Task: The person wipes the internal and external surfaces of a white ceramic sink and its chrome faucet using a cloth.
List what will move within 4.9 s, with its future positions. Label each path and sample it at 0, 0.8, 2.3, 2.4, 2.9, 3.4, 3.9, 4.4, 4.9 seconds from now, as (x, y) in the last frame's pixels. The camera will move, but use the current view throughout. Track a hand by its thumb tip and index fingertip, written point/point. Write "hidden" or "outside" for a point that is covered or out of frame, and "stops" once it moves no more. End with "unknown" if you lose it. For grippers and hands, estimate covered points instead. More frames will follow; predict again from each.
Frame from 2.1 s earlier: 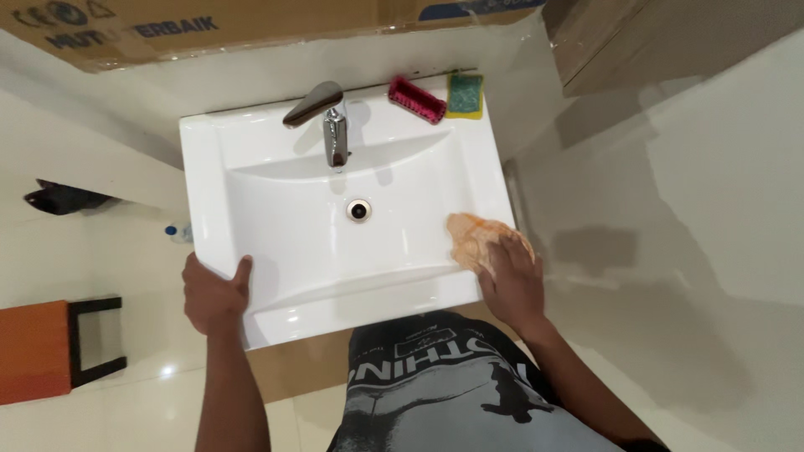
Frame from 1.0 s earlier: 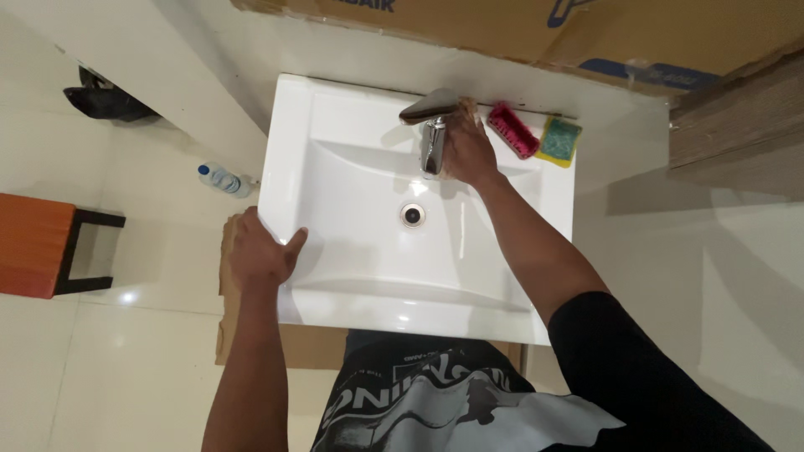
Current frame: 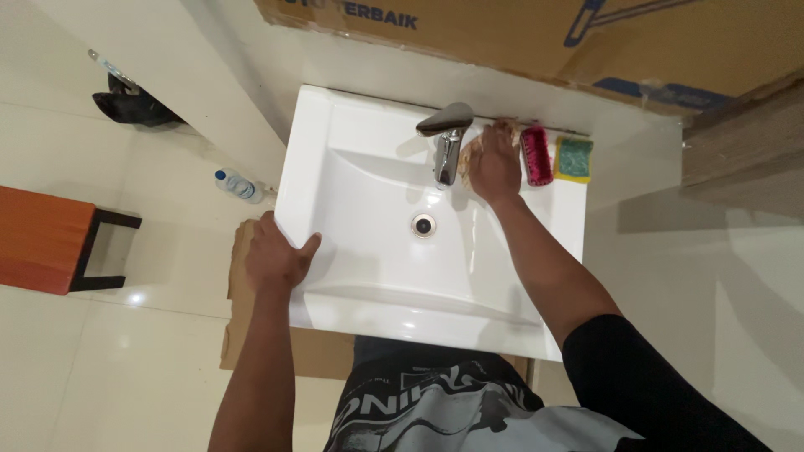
orange checked cloth: (484, 153) (469, 148) (448, 163) (443, 175) (373, 223) (422, 145) (335, 125) (330, 161) (296, 247)
left hand: (318, 240)/(271, 215) (316, 240)/(270, 217) (312, 238)/(265, 214) (313, 239)/(267, 217) (309, 235)/(266, 211) (306, 231)/(261, 205) (304, 235)/(262, 205) (300, 234)/(267, 203) (286, 228)/(253, 202)
right hand: (475, 149)/(484, 127) (493, 102)/(468, 101) (487, 130)/(455, 116) (484, 143)/(455, 127) (400, 185)/(388, 184) (365, 115)/(406, 94) (287, 129)/(297, 101) (308, 169)/(312, 143) (277, 261)/(300, 232)

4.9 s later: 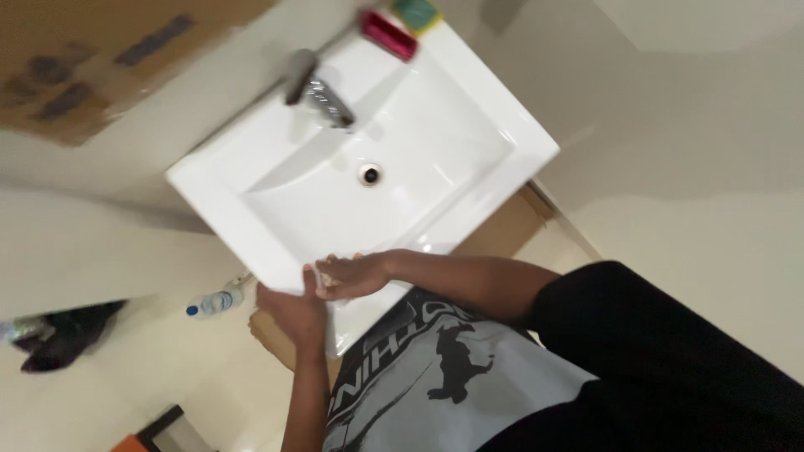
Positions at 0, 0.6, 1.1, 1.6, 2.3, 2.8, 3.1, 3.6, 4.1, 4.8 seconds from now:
orange checked cloth: (327, 276) (447, 231) (542, 148) (518, 97) (523, 95) (519, 103) (525, 113) (525, 172) (527, 171) (507, 164)
left hand: (307, 267)/(264, 273) (393, 277)/(355, 253) (303, 263)/(239, 277) (317, 251)/(269, 269) (321, 245)/(274, 264) (320, 245)/(274, 263) (318, 245)/(271, 263) (325, 245)/(275, 262) (318, 244)/(269, 263) (315, 250)/(268, 270)
right hand: (324, 296)/(318, 265) (442, 269)/(427, 259) (525, 168)/(534, 139) (507, 112)/(518, 86) (512, 103)/(517, 92) (512, 121)/(525, 85) (516, 139)/(523, 103) (528, 211)/(514, 195) (544, 187)/(536, 159) (514, 191)/(510, 165)

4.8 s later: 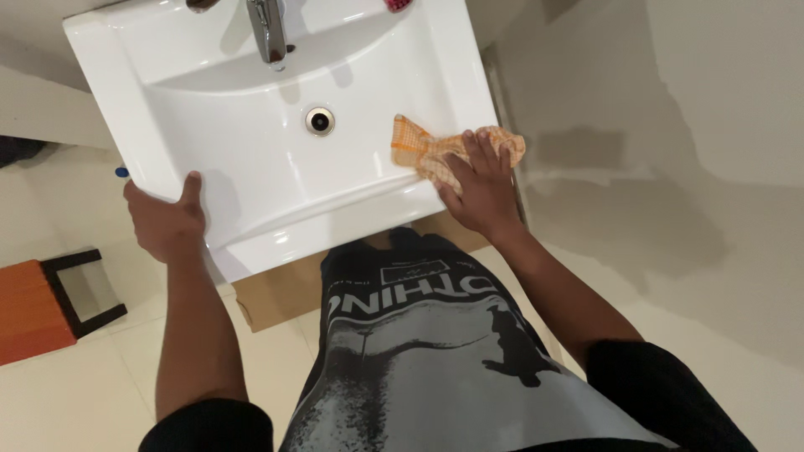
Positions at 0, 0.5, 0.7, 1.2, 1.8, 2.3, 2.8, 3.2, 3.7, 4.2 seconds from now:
orange checked cloth: (446, 152) (391, 170) (341, 182) (245, 212) (405, 158) (273, 201) (399, 165) (437, 125) (275, 120) (288, 170)
left hand: (199, 179)/(136, 185) (203, 186)/(124, 181) (185, 188)/(131, 179) (185, 193)/(140, 177) (186, 198)/(141, 184) (182, 198)/(135, 185) (182, 198)/(139, 185) (186, 200)/(137, 186) stops
right hand: (443, 185)/(450, 154) (380, 200)/(390, 179) (322, 214)/(342, 202) (217, 243)/(263, 252) (390, 169)/(419, 150) (259, 233)/(281, 230) (387, 173)/(424, 160) (431, 148)/(447, 96) (265, 134)/(276, 107) (286, 194)/(293, 146)

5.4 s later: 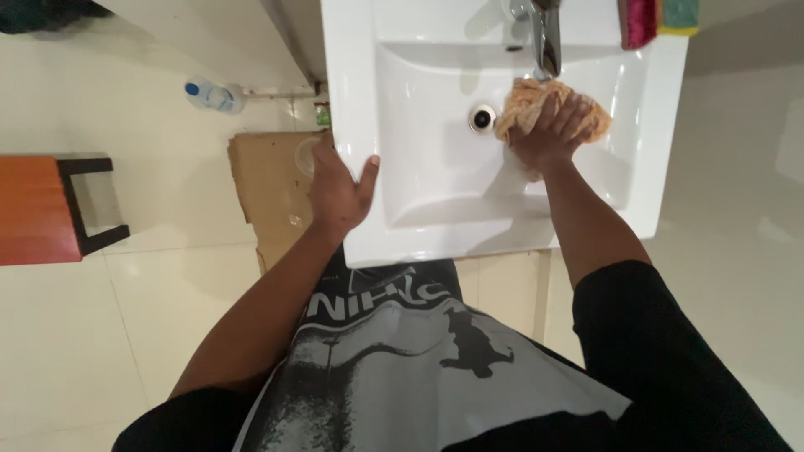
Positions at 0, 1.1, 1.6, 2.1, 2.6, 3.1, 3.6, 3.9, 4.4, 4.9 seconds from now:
orange checked cloth: (548, 116) (420, 83) (472, 179) (635, 131) (629, 67) (628, 173) (638, 132) (635, 75) (618, 158) (637, 79)
right hand: (495, 130)/(542, 99) (401, 98)/(433, 75) (475, 192)/(485, 195) (608, 146)/(673, 136) (616, 77)/(661, 67) (595, 189)/(647, 184) (601, 145)/(675, 127) (616, 78)/(661, 77) (582, 192)/(658, 172) (604, 101)/(681, 82)

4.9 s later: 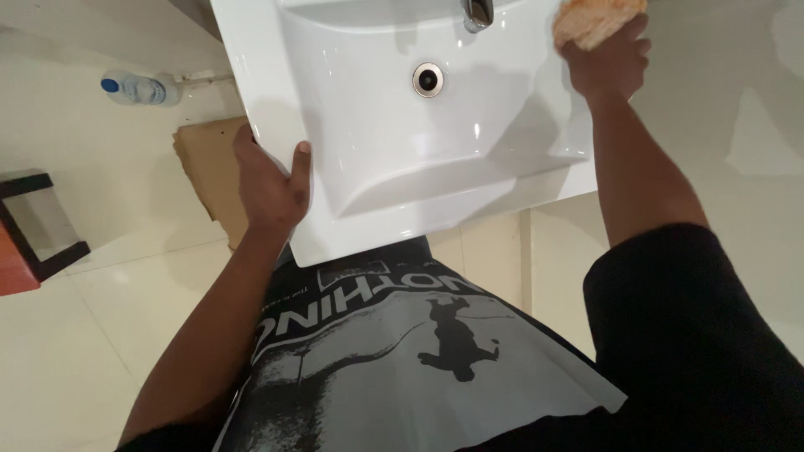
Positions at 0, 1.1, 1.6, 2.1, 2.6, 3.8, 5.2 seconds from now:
orange checked cloth: (595, 20) (593, 63) (461, 48) (273, 117) (282, 140) (283, 87) (603, 157)
left hand: (306, 148)/(254, 124) (307, 146)/(248, 120) (314, 149)/(256, 124) (289, 151)/(275, 123) (274, 153)/(266, 122) (272, 143)/(237, 98) (598, 239)/(615, 175)
right hand: (563, 50)/(644, 16) (569, 104)/(625, 71) (421, 55)/(452, 32) (285, 151)/(296, 92) (283, 189)/(276, 137) (282, 157)/(259, 114) (573, 177)/(596, 164)

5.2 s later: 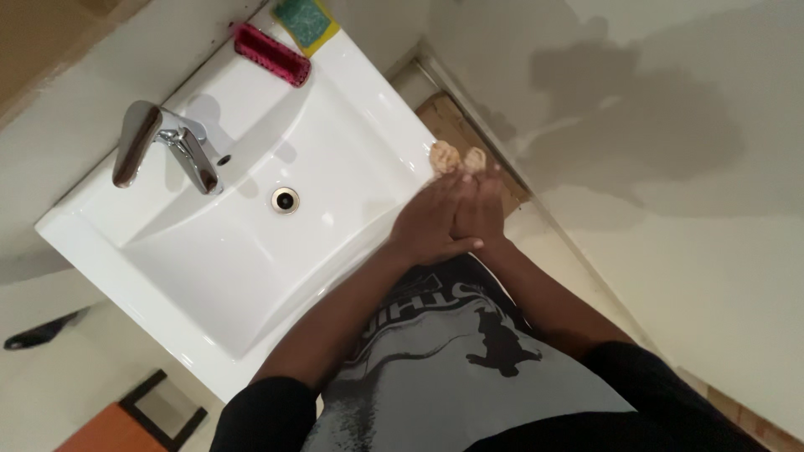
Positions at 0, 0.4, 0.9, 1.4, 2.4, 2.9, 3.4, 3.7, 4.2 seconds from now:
orange checked cloth: (455, 161) (379, 57) (416, 116) (415, 135) (279, 281) (376, 148) (286, 157) (236, 197) (339, 100)
left hand: (481, 242)/(466, 175) (436, 132)/(397, 80) (452, 190)/(434, 163) (437, 218)/(412, 185) (218, 278)/(158, 272) (205, 278)/(139, 273) (204, 272)/(141, 270) (207, 271)/(145, 268) (208, 268)/(144, 264)
right hand: (440, 194)/(454, 169) (393, 93)/(406, 53) (412, 159)/(418, 88) (417, 143)/(403, 98) (275, 306)/(292, 291) (362, 189)/(365, 141) (248, 187)/(262, 148) (213, 225)/(217, 190) (307, 114)/(330, 72)

